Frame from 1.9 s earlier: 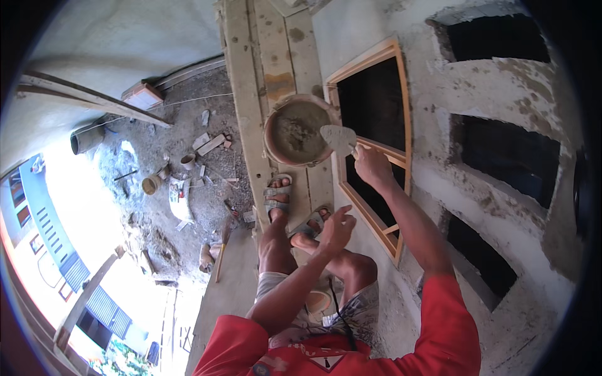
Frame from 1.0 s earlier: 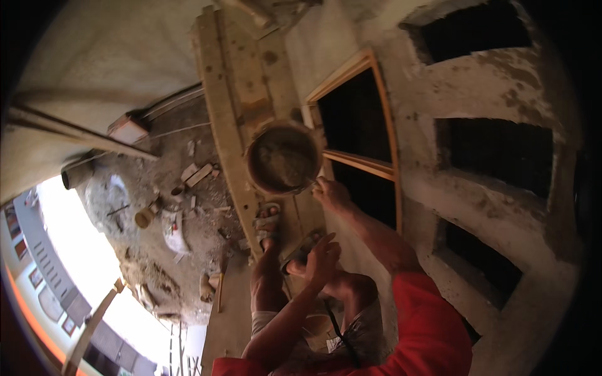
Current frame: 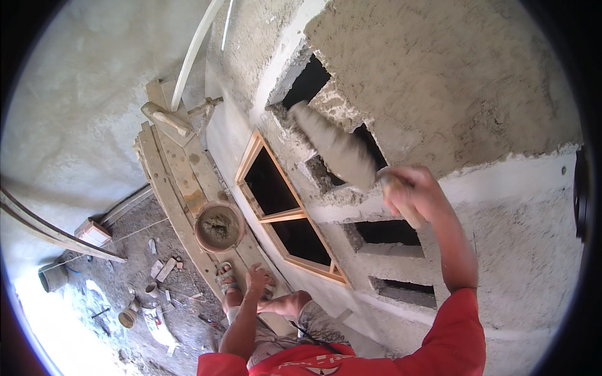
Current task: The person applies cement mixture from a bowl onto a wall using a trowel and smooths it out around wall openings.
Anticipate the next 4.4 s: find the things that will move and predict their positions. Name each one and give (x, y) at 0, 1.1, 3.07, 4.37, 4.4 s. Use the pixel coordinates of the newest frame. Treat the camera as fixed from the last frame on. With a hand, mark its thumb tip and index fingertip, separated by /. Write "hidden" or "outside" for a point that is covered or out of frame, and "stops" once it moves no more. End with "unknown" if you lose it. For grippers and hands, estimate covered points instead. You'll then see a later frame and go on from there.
wooden-handled steel trowel: (357, 165) (381, 160) (250, 231) (248, 192) (248, 186)
left hand: (265, 270)/(262, 264) (211, 289)/(208, 283) (283, 299)/(279, 293) (268, 290)/(266, 285) (268, 289)/(266, 284)
right hand: (388, 192)/(381, 178) (390, 186)/(395, 176) (260, 228)/(263, 226) (271, 216)/(273, 199) (277, 210)/(279, 189)

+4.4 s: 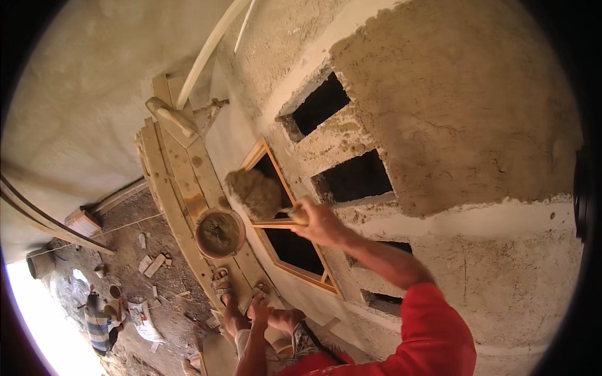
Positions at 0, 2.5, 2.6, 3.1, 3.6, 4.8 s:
wooden-handled steel trowel: (266, 202) (239, 231) (257, 209) (328, 108) (420, 138) (234, 238)
left hand: (267, 299)/(264, 294) (276, 304)/(272, 298) (273, 302)/(269, 294) (269, 302)/(267, 294) (254, 296)/(251, 292) (280, 297)/(274, 288)
right hand: (294, 228)/(297, 208) (258, 244)/(257, 236) (278, 225)/(278, 213) (361, 136)/(352, 123) (415, 151)/(416, 145) (248, 247)/(249, 242)

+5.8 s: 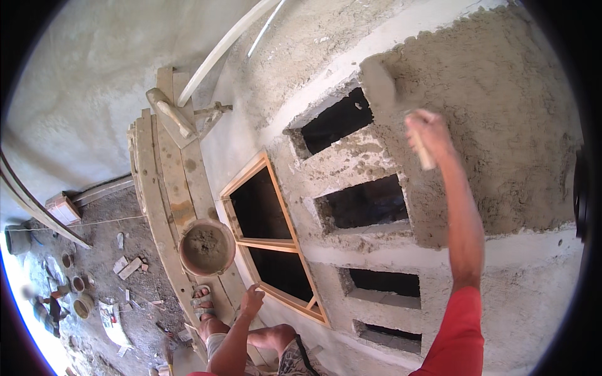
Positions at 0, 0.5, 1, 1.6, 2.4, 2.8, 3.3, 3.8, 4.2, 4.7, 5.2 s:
wooden-handled steel trowel: (391, 102) (363, 150) (400, 127) (420, 113) (425, 113) (242, 242) (214, 243) (217, 252) (265, 202) (432, 86) (365, 119)
left hand: (263, 293)/(258, 284) (263, 302)/(260, 295) (264, 304)/(262, 297) (266, 300)/(262, 293) (263, 298)/(260, 290) (265, 304)/(261, 296) (261, 313)/(256, 304) (258, 315)/(255, 307) (252, 310)/(250, 305) (229, 315)/(227, 309) (185, 320)/(183, 313)
right hand: (413, 119)/(410, 115) (382, 171)/(387, 157) (410, 149)/(417, 140) (445, 145)/(452, 122) (414, 129)/(422, 120) (263, 251)/(260, 239) (222, 254)/(221, 244) (227, 263)/(228, 257) (292, 228)/(297, 213) (445, 104)/(439, 103) (384, 145)/(383, 136)

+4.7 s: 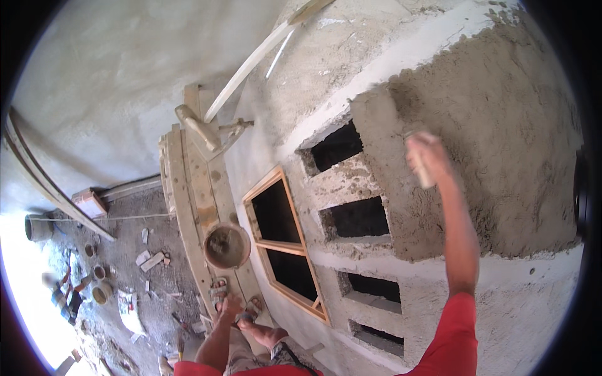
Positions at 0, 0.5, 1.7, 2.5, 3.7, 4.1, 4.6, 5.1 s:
wooden-handled steel trowel: (404, 122) (351, 150) (387, 200) (287, 262) (231, 256) (233, 258) (323, 266) (384, 285)
left hand: (242, 302)/(240, 297) (204, 303)/(203, 297) (201, 304)/(202, 302) (236, 312)/(239, 309) (268, 320)/(264, 312) (262, 319)/(260, 313) (260, 309)/(258, 302) (249, 301)/(245, 292)
right hand: (413, 140)/(412, 136) (364, 172)/(367, 163) (437, 242)/(435, 206) (309, 277)/(308, 267) (245, 266)/(245, 260) (246, 269)/(245, 261) (343, 289)/(350, 277) (408, 301)/(404, 293)

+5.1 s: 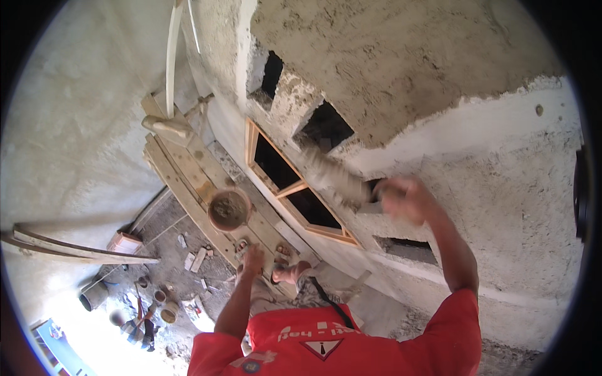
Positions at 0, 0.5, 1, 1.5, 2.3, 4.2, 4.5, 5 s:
wooden-handled steel trowel: (348, 186) (378, 189) (374, 157) (428, 148) (483, 86) (496, 86) (306, 211) (258, 223)
left hand: (260, 251)/(256, 244) (265, 240)/(261, 232) (247, 257)/(246, 249) (244, 253)/(244, 249) (227, 282)/(223, 276) (232, 306)/(227, 302) (232, 296)/(227, 291) (261, 271)/(259, 264)
right hand: (383, 198)/(381, 190) (399, 214)/(400, 199) (390, 178)/(394, 165) (446, 183)/(451, 164) (487, 123)/(483, 109) (491, 137)/(486, 121) (352, 227)/(346, 206) (273, 223)/(272, 217)

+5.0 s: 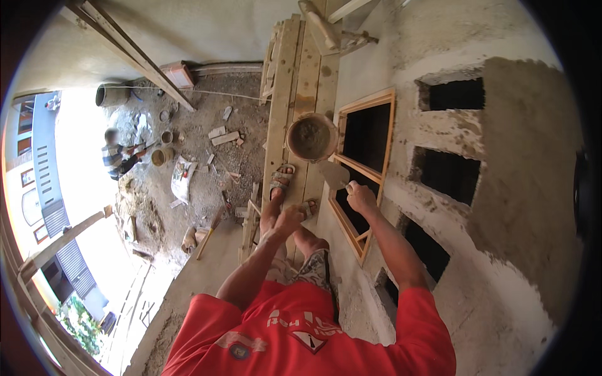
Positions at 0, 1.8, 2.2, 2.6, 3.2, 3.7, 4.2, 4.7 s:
wooden-handled steel trowel: (339, 179) (355, 146) (481, 190) hidden (445, 218) (375, 246) (339, 277) (333, 273)
left hand: (299, 215)/(302, 206) (304, 204)/(305, 195) (308, 185)/(310, 177) (291, 194)/(294, 185) (237, 199)/(238, 189) (285, 196)/(284, 192) (316, 188)/(316, 177) (292, 147)/(295, 144)
right hand: (350, 192)/(352, 186) (363, 176)/(371, 170) (494, 256)/(506, 228) unknown

